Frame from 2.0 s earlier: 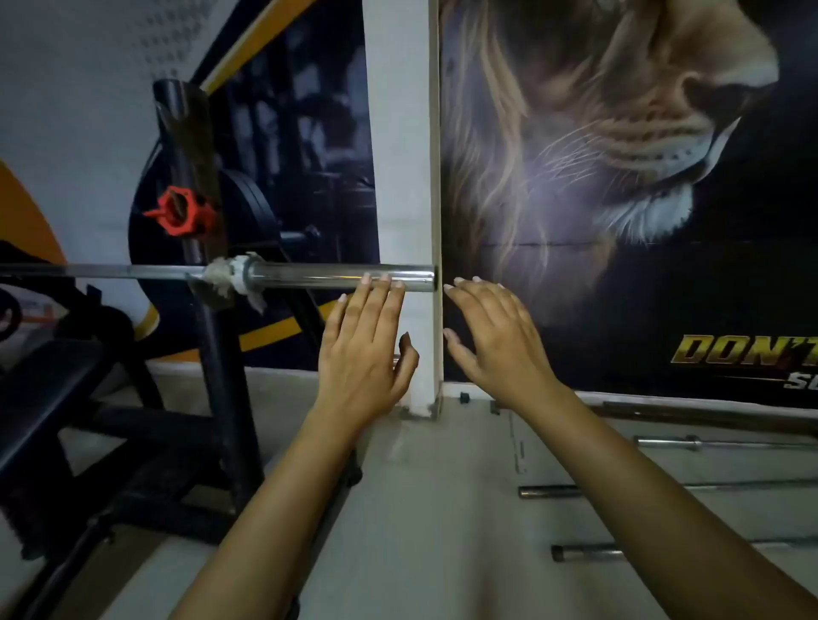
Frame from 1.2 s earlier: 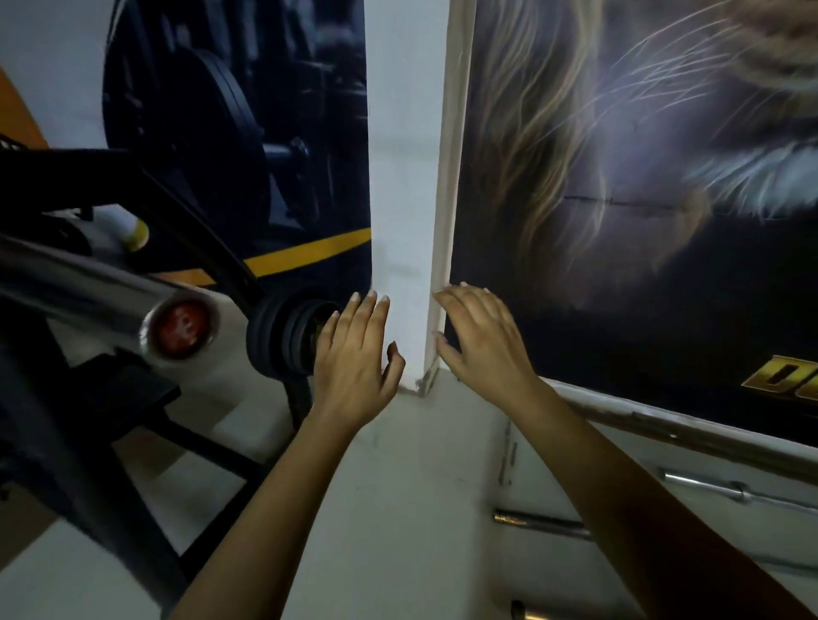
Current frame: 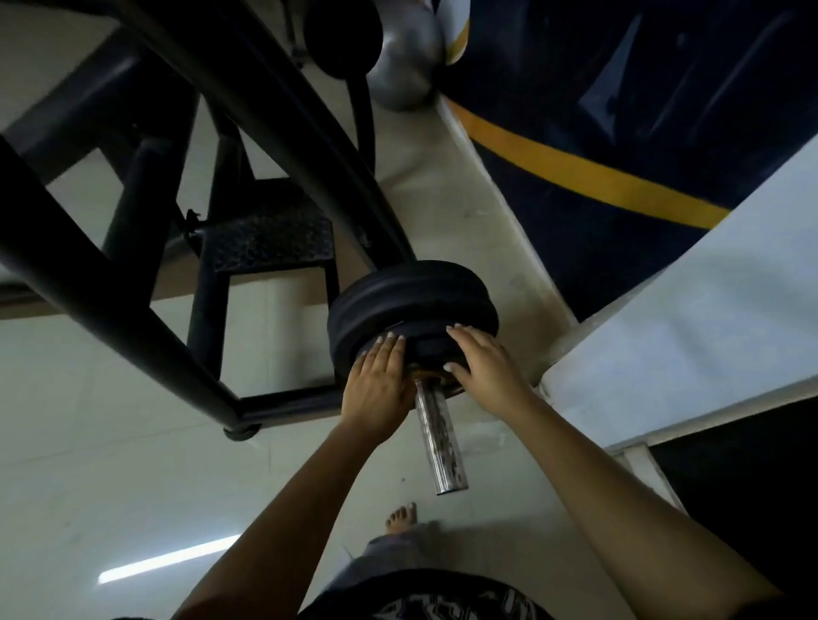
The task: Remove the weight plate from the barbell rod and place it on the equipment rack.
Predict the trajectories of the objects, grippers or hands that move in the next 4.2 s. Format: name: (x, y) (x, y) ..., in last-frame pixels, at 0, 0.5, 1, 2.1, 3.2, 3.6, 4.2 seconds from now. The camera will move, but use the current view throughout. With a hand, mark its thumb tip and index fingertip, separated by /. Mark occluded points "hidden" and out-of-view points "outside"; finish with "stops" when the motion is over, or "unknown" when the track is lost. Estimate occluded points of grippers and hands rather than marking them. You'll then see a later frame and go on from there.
small black weight plate with yellow triangle: (426, 359) (422, 372) (428, 392) outside hidden outside outside
left hand: (416, 371)/(400, 331) (423, 381)/(401, 345) (411, 393)/(407, 367) outside unknown
right hand: (446, 364)/(451, 323) (442, 373)/(443, 343) (455, 390)/(449, 366) outside unknown

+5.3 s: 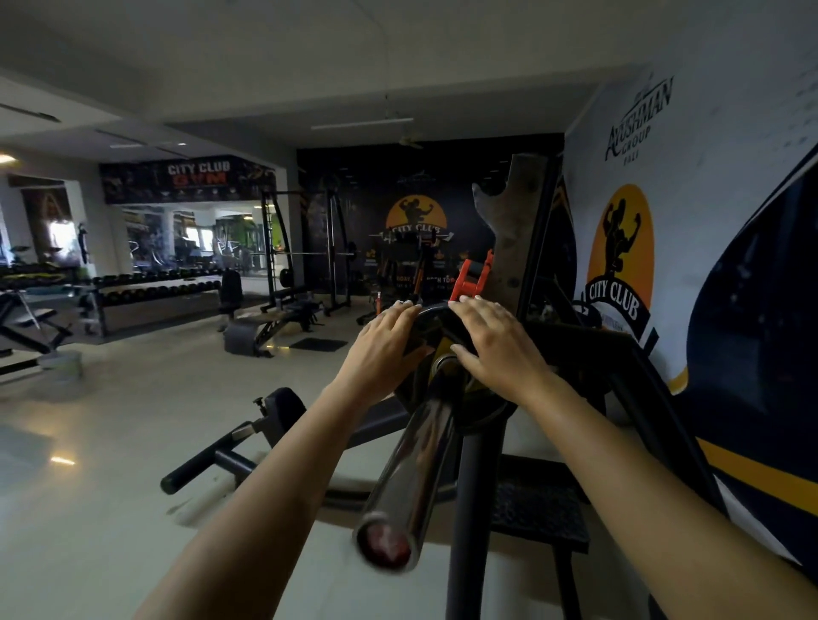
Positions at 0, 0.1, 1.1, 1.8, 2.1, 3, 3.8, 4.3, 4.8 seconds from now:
left hand: (430, 345)/(417, 301) (420, 356)/(405, 303) outside/(664, 563) outside/(739, 584) outside/(742, 603) outside outside outside outside/(353, 601)
right hand: (452, 344)/(451, 297) (448, 358)/(448, 307) outside/(751, 598) outside/(809, 592) outside/(808, 614) outside outside outside outside/(504, 608)

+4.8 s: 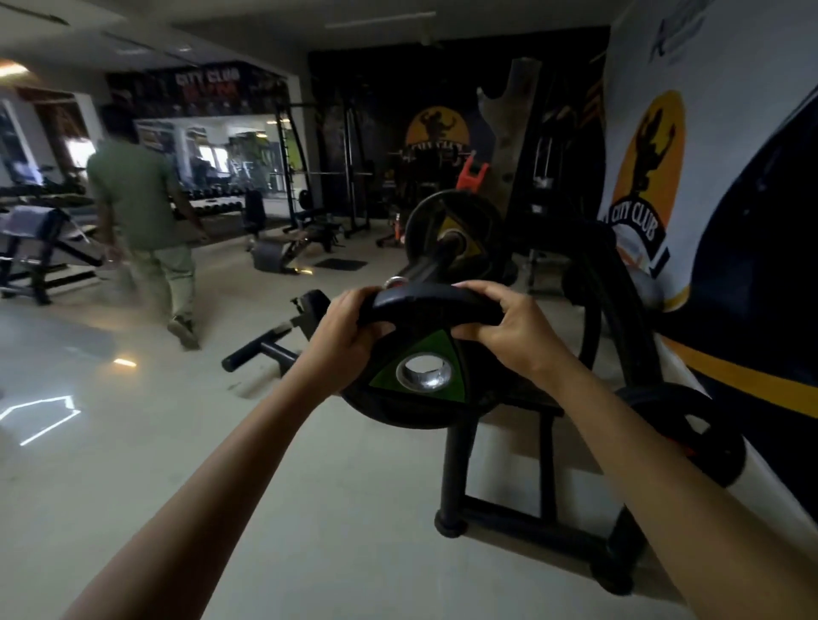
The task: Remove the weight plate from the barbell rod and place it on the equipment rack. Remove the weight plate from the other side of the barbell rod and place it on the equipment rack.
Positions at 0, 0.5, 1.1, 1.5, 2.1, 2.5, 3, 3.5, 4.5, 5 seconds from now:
small black weight plate with green triangle: (426, 360) (404, 298) (419, 277) (423, 271) (446, 244) (446, 240) (418, 241) (418, 241) hidden hidden
left hand: (385, 321)/(384, 291) (363, 247)/(364, 220) (391, 234)/(383, 203) (395, 231)/(390, 188) (432, 224)/(423, 184) (431, 219)/(426, 184) (362, 244)/(356, 196) (233, 293)/(225, 243) (193, 322)/(188, 305) (171, 297)/(169, 287)
right hand: (451, 329)/(448, 285) (418, 251)/(418, 215) (431, 237)/(436, 190) (437, 231)/(431, 184) (456, 217)/(452, 180) (453, 219)/(450, 181) (397, 248)/(392, 206) (269, 299)/(266, 255) (217, 322)/(219, 307) (192, 294)/(194, 285)

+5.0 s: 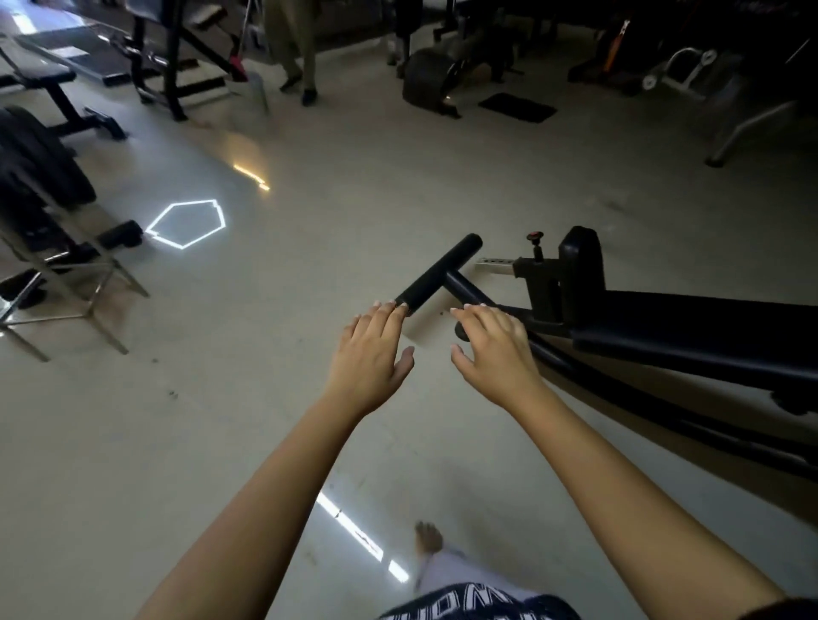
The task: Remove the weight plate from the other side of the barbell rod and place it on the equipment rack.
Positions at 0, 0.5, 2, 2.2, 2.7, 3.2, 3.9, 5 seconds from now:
left hand: (408, 348)/(400, 309) (367, 190)/(361, 176) (524, 54)/(532, 47) (561, 40)/(571, 38) (659, 46)/(673, 39) (781, 48)/(801, 37) outside outside
right hand: (457, 344)/(456, 310) (395, 193)/(398, 178) (536, 58)/(548, 54) (571, 50)/(584, 47) (670, 54)/(685, 49) (788, 57)/(809, 48) outside outside

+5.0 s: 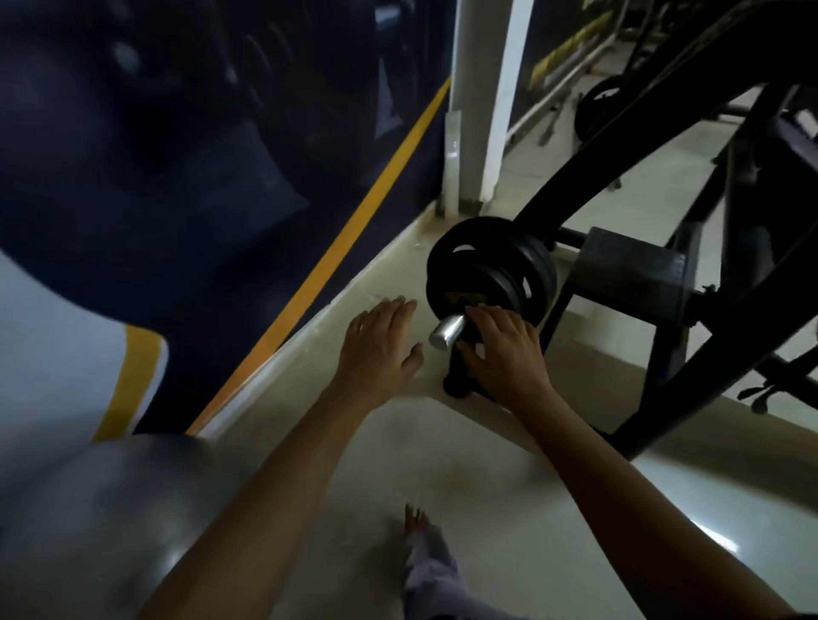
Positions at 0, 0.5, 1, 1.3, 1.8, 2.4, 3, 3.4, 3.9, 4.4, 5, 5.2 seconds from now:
small black weight plate with yellow triangle: (465, 304) (477, 303) (475, 315) (472, 319) (439, 364) (647, 424) outside outside outside outside outside outside
left hand: (418, 348)/(409, 306) (458, 275)/(458, 248) (451, 283)/(455, 266) (445, 278)/(455, 268) (407, 321)/(415, 309) (624, 355)/(647, 302) unknown
right hand: (461, 339)/(471, 301) (479, 284)/(499, 267) (481, 295)/(496, 283) (481, 301)/(491, 289) (441, 341)/(453, 320) (707, 441)/(789, 377) unknown

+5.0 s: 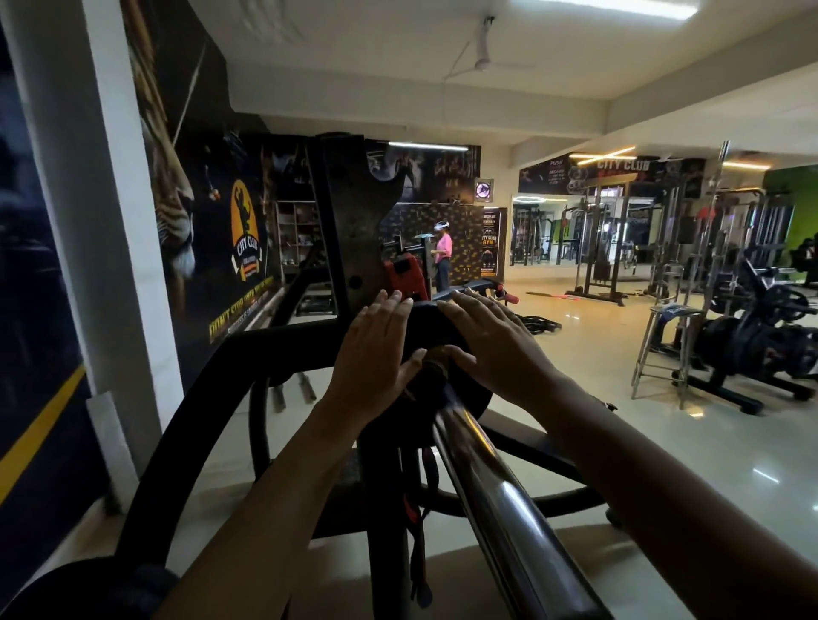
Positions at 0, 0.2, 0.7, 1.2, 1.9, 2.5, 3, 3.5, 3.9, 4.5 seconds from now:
left hand: (422, 356)/(405, 303) (420, 376)/(400, 313) outside/(183, 480) outside outside outside outside outside outside (560, 587)/(512, 477)
right hand: (445, 351)/(444, 299) (458, 370)/(449, 312) (318, 578)/(301, 462) outside/(23, 551) outside outside outside outside outside (695, 616)/(667, 484)

